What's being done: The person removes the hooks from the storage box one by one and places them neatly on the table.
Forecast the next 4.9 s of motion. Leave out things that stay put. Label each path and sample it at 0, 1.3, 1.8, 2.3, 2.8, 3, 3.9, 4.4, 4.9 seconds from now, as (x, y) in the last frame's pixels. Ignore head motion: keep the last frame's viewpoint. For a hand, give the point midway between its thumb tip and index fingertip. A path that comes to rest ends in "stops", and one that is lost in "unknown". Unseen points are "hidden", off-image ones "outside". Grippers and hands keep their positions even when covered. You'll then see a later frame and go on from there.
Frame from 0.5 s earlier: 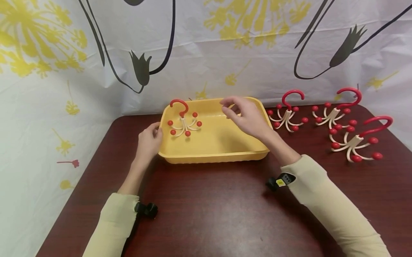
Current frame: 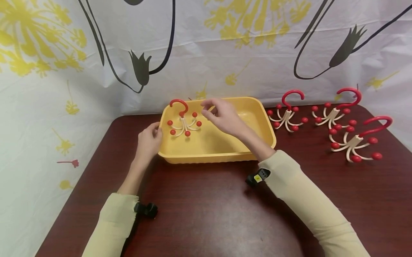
red and cream multi-prong hook: (183, 121) (184, 121) (188, 120) (194, 115) (202, 110) (209, 111) (246, 108) (271, 108) (290, 115)
right hand: (205, 109) (188, 107) (193, 106) (199, 98) (212, 92) (217, 91) (259, 84) (289, 86) (312, 93)

